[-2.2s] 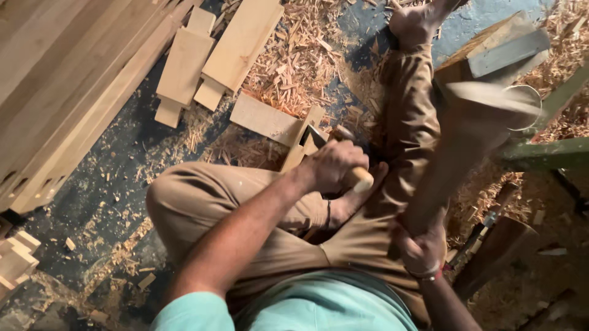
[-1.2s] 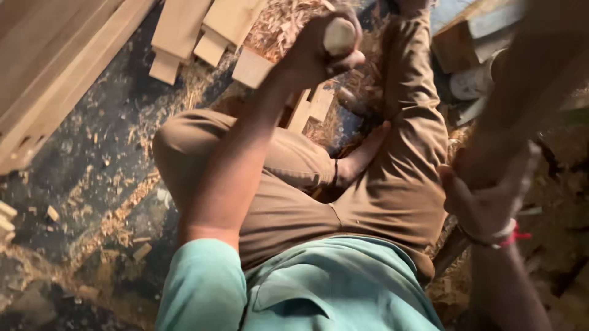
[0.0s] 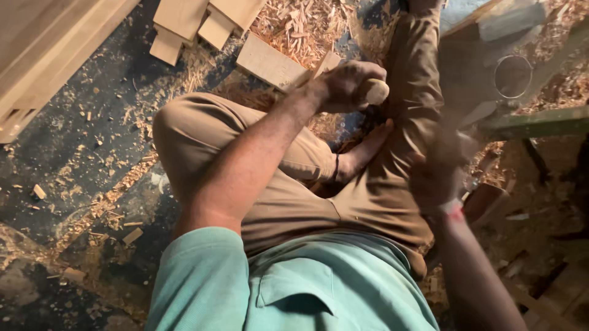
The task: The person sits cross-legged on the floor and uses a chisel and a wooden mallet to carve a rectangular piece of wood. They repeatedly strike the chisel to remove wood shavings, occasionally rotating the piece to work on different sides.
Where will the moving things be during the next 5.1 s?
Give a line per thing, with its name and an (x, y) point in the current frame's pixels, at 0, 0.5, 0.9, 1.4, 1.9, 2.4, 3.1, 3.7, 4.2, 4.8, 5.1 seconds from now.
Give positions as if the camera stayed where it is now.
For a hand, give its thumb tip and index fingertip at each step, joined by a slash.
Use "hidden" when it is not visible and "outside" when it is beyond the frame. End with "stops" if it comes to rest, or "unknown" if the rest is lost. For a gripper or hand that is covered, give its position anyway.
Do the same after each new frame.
wooden-handled chisel: (370, 92) (365, 73) (362, 65) (351, 84) (263, 26) (281, 76) (312, 150) (312, 146) (312, 142) (307, 94) (298, 108)
tapered wooden mallet: (469, 115) (533, 146) (572, 172) (407, 87) (365, 121) (359, 135) (358, 141) (357, 140) (357, 139) (313, 149) (304, 183)
left hand: (368, 97)/(377, 90) (367, 83)/(372, 76) (366, 75)/(371, 62) (362, 90)/(357, 72) (312, 37)/(305, 44) (306, 75)/(294, 66) (321, 168)/(325, 169) (323, 162)/(324, 163) (323, 160)/(324, 160) (305, 138)/(307, 129) (305, 121)/(304, 113)
right hand: (418, 164)/(451, 137) (433, 151)/(474, 119) (521, 165)/outside (385, 151)/(396, 127) (355, 153)/(353, 156) (344, 168)/(347, 164) (342, 176)/(345, 169) (341, 175)/(344, 167) (342, 174)/(345, 166) (371, 184)/(372, 147) (380, 182)/(389, 147)

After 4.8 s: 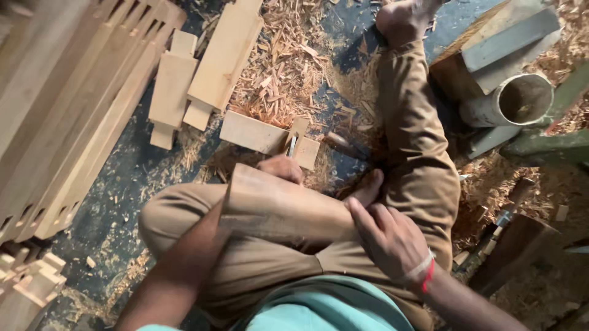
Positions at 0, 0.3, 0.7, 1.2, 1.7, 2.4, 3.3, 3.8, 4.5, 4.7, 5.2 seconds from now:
wooden-handled chisel: (290, 152) (286, 164) hidden hidden hidden (295, 128) (338, 134) (381, 118) (382, 119) (378, 120) (382, 125)
tapered wooden mallet: (294, 211) (273, 267) (290, 192) (311, 169) (311, 156) (353, 153) (310, 209) stops
long wooden rail with mortise slot: (295, 140) (295, 140) (295, 140) (295, 140) (295, 140) (295, 140) (295, 140) (295, 140) (295, 140) (295, 136) (265, 120)
left hand: (294, 194)/(295, 185) (295, 175)/(293, 167) (286, 135)/(283, 128) (309, 130)/(306, 124) (317, 130)/(314, 124) (310, 131)/(306, 125) (253, 197)/(239, 163) (252, 266)/(238, 248) (226, 237)/(217, 226) (233, 242)/(224, 235) (213, 241)/(209, 238)
right hand: (365, 237)/(355, 204) (364, 244)/(357, 216) (374, 219)/(390, 189) (369, 210)/(395, 171) (372, 206)/(398, 170) (366, 215)/(377, 179) (346, 173)/(344, 178) (367, 134)/(371, 148) (366, 135)/(371, 142) (363, 137)/(368, 143) (366, 138)/(370, 147)

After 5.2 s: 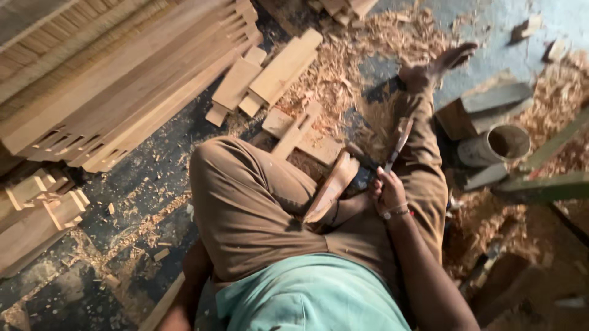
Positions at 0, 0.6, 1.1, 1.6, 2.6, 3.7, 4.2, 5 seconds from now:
wooden-handled chisel: (394, 154) (391, 153) (316, 155) (323, 110) (374, 159) (370, 143) (364, 138) (365, 136)
tapered wooden mallet: (332, 188) (332, 188) (332, 188) (332, 188) (350, 209) (452, 144) (443, 128) (416, 95)
long wooden rail with mortise slot: (297, 131) (314, 150) (297, 104) stops
left hand: (217, 235)/(212, 234) (218, 268)/(213, 260) (270, 139)/(268, 118) (341, 122)/(338, 117) (381, 174)/(376, 163) (378, 158)/(367, 148) (374, 152)/(364, 145) (374, 152)/(369, 142)
right hand: (378, 164)/(380, 173) (382, 177)/(380, 181) (343, 182)/(346, 162) (353, 192)/(353, 179) (357, 238)/(354, 239) (448, 239)/(532, 200) (438, 233)/(473, 195) (430, 209)/(458, 163)

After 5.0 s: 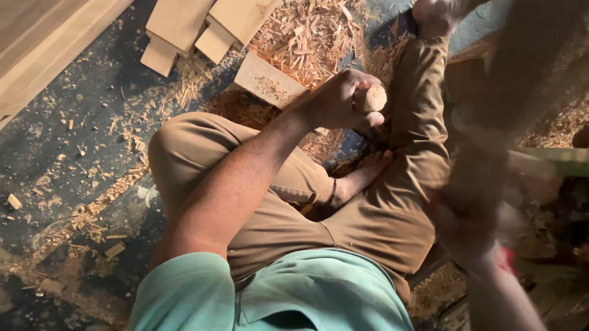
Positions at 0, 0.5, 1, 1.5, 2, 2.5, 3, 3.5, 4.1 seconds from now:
wooden-handled chisel: (368, 99) (369, 90) (364, 98) (363, 94) (359, 94) (352, 91) (345, 89) (333, 75) (309, 60)
tapered wooden mallet: (506, 101) (503, 91) (500, 82) (498, 73) (394, 95) (459, 81) (543, 63) (360, 153) (360, 147)
left hand: (378, 121)/(372, 106) (377, 111)/(378, 97) (374, 113)/(371, 100) (371, 109)/(370, 94) (367, 113)/(366, 102) (359, 111)/(353, 102) (363, 109)/(359, 104) (358, 94)/(345, 80) (337, 72)/(326, 68)
right hand: (440, 201)/(486, 159) (505, 210)/(550, 175) (490, 189)/(540, 147) (448, 180)/(496, 133) (428, 175)/(476, 123) (461, 183)/(501, 143) (451, 176)/(479, 148) (354, 196)/(356, 194) (352, 199)/(355, 194)

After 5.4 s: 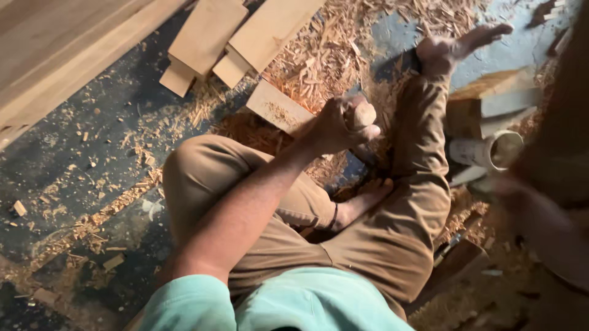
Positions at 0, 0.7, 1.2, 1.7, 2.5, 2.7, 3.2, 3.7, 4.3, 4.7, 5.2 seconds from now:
wooden-handled chisel: (360, 115) (348, 114) (336, 111) (327, 106) (305, 119) (313, 122) (366, 136) (362, 129) (353, 130) (348, 131) (344, 127)
tapered wooden mallet: (563, 138) (586, 126) outside (442, 127) (382, 175) (383, 171) (516, 229) (544, 220) (488, 135) (557, 146) (469, 117)
left hand: (373, 130)/(363, 121) (366, 130)/(357, 119) (356, 128)/(344, 123) (355, 123)/(343, 118) (342, 132)/(322, 127) (347, 136)/(329, 132) (381, 149)/(367, 142) (375, 143)/(370, 129) (364, 144)/(353, 136) (361, 147)/(353, 135) (357, 143)/(344, 134)
right hand: (493, 187)/(515, 146) (470, 181)/(485, 157) (458, 205)/(528, 184) (406, 222)/(424, 181) (375, 213)/(369, 216) (372, 213)/(371, 210) (474, 212)/(449, 201) (424, 234)/(423, 231) (433, 212)/(437, 201) (443, 214)/(466, 184) (430, 215)/(473, 179)

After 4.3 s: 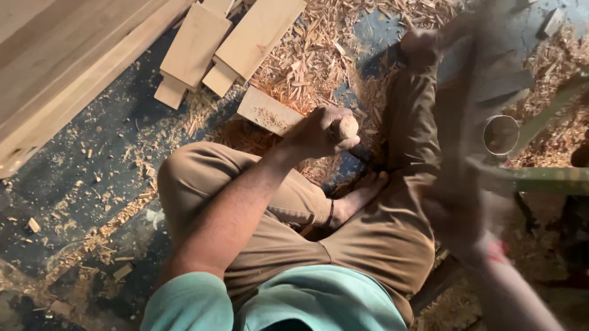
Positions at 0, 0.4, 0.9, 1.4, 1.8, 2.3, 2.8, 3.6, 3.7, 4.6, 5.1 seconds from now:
wooden-handled chisel: (343, 128) (339, 129) (334, 125) (331, 110) (322, 117) (326, 124) (327, 129) (331, 139) (331, 139) (326, 138) (299, 128)
tapered wooden mallet: (474, 120) (539, 123) (451, 103) (388, 81) (359, 100) (375, 105) (420, 103) (400, 126) (354, 142) (388, 134) (386, 138)
left hand: (355, 140)/(344, 133) (353, 143)/(345, 132) (348, 140)/(335, 132) (346, 125)/(334, 121) (342, 131)/(332, 117) (339, 137)/(332, 127) (338, 142)/(331, 130) (341, 152)/(343, 140) (341, 152)/(343, 137) (334, 152)/(330, 137) (326, 136)/(315, 125)
right hand: (428, 201)/(431, 190) (435, 201)/(456, 170) (422, 204)/(460, 164) (411, 164)/(428, 141) (394, 170)/(417, 127) (391, 182)/(418, 142) (390, 190)/(426, 150) (395, 201)/(415, 175) (383, 200)/(402, 169) (390, 202)/(417, 170) (387, 206)/(403, 182)

